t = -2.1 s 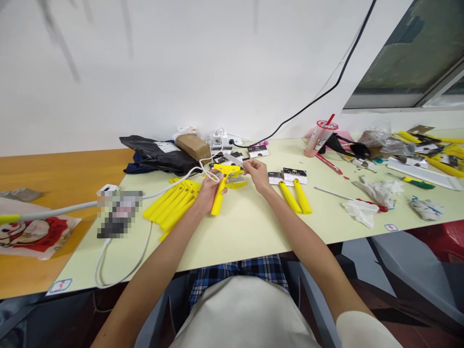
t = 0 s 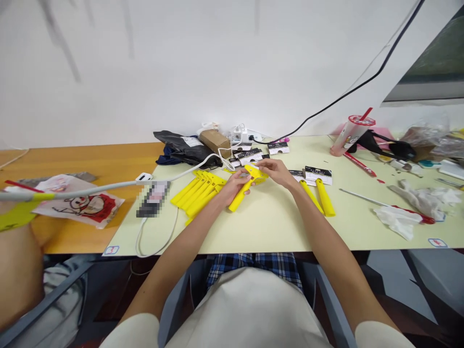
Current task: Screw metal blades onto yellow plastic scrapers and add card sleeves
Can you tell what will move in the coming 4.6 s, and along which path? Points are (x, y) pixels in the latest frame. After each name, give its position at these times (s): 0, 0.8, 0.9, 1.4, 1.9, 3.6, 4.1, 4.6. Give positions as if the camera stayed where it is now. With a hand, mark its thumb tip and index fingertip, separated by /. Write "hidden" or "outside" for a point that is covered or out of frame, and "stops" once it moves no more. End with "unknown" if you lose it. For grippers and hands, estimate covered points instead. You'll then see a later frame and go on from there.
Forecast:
red-handled screwdriver: (389, 206) (389, 206) (389, 206) (389, 206) (389, 206) hidden (373, 181) (326, 154)

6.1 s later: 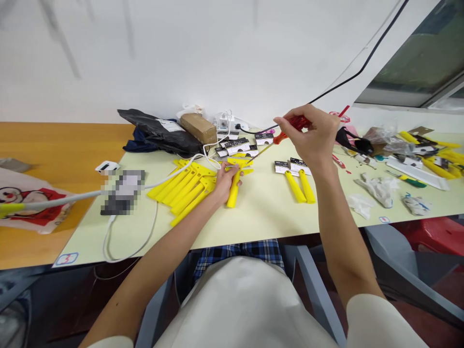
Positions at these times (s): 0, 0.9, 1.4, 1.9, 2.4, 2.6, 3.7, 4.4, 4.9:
red-handled screwdriver: (275, 142) (274, 140) (275, 142) (271, 142) (261, 142) (259, 133) (273, 124) (277, 121) (274, 124)
right hand: (276, 119)/(285, 124) (273, 120)/(282, 124) (274, 121)/(285, 126) (266, 120)/(277, 125) (242, 122)/(260, 123) (234, 108)/(258, 109) (265, 83)/(282, 100) (279, 76)/(281, 101) (276, 79)/(274, 100)

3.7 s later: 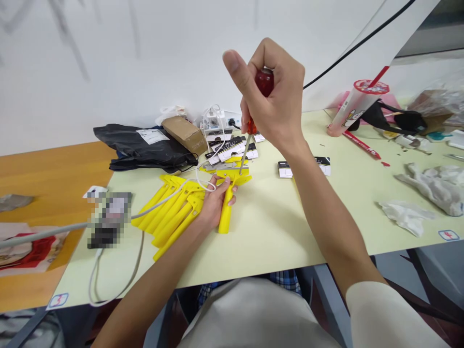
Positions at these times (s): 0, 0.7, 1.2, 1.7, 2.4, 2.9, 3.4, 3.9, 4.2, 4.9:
metal scraper blade: (234, 173) (235, 174) (233, 175) (233, 176) (232, 177) (233, 174) (232, 171) (229, 167) (227, 165) (232, 168)
red-handled screwdriver: (251, 131) (253, 127) (250, 132) (234, 139) (230, 147) (231, 146) (230, 136) (214, 131) (216, 124) (230, 145)
right hand: (212, 63)/(261, 86) (232, 41)/(258, 89) (229, 49)/(247, 90) (196, 88)/(213, 104) (216, 133)/(210, 116) (222, 142)/(216, 127) (218, 141)/(219, 119) (215, 134)/(200, 103) (226, 129)/(204, 103) (233, 145)/(220, 132)

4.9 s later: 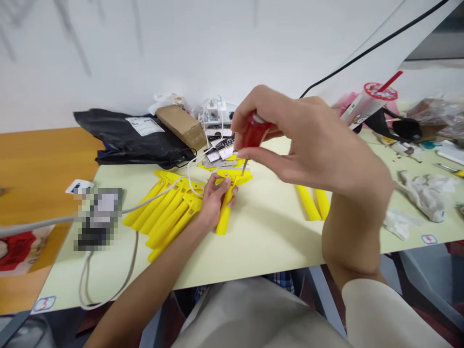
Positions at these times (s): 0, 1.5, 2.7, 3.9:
metal scraper blade: (235, 169) (235, 178) stops
red-handled screwdriver: (247, 156) (256, 157) (242, 165) (226, 169)
right hand: (249, 154)/(240, 142) (249, 156)/(245, 136) (250, 159)/(241, 145) (240, 160)/(221, 156)

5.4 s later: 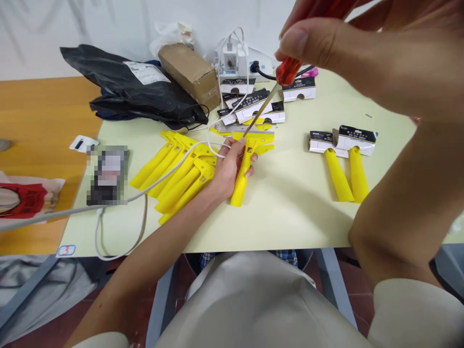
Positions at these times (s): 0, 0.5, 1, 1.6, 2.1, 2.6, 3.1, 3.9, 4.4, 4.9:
yellow plastic scraper: (244, 167) (245, 169) (245, 171) (248, 177) (242, 237) (255, 208) (258, 176) stops
metal scraper blade: (255, 141) (256, 142) (255, 141) (257, 144) (248, 181) (267, 156) (270, 139) stops
red-handled screwdriver: hidden hidden hidden (325, 54) hidden hidden (363, 72) (321, 87) (311, 88) (311, 88)
left hand: (248, 135)/(239, 145) (249, 137)/(238, 147) (251, 140)/(238, 147) (255, 141)/(237, 148) (248, 205)/(233, 200) (265, 179)/(246, 175) (270, 153)/(252, 153) (263, 151)/(249, 153) stops

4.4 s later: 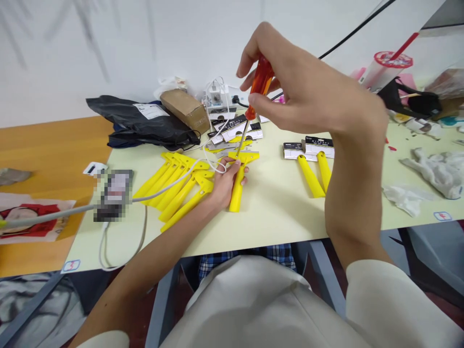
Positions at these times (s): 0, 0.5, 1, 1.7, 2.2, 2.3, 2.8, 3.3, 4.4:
red-handled screwdriver: (249, 117) (245, 118) (238, 121) (240, 120) (229, 118) (228, 119) (235, 118) (236, 116) (240, 114)
right hand: (252, 101)/(244, 86) (244, 106)/(233, 83) (229, 109)/(226, 82) (233, 109)/(224, 85) (223, 116)/(207, 77) (224, 112)/(205, 77) (234, 114)/(215, 68) (232, 112)/(208, 55) (226, 104)/(214, 67)

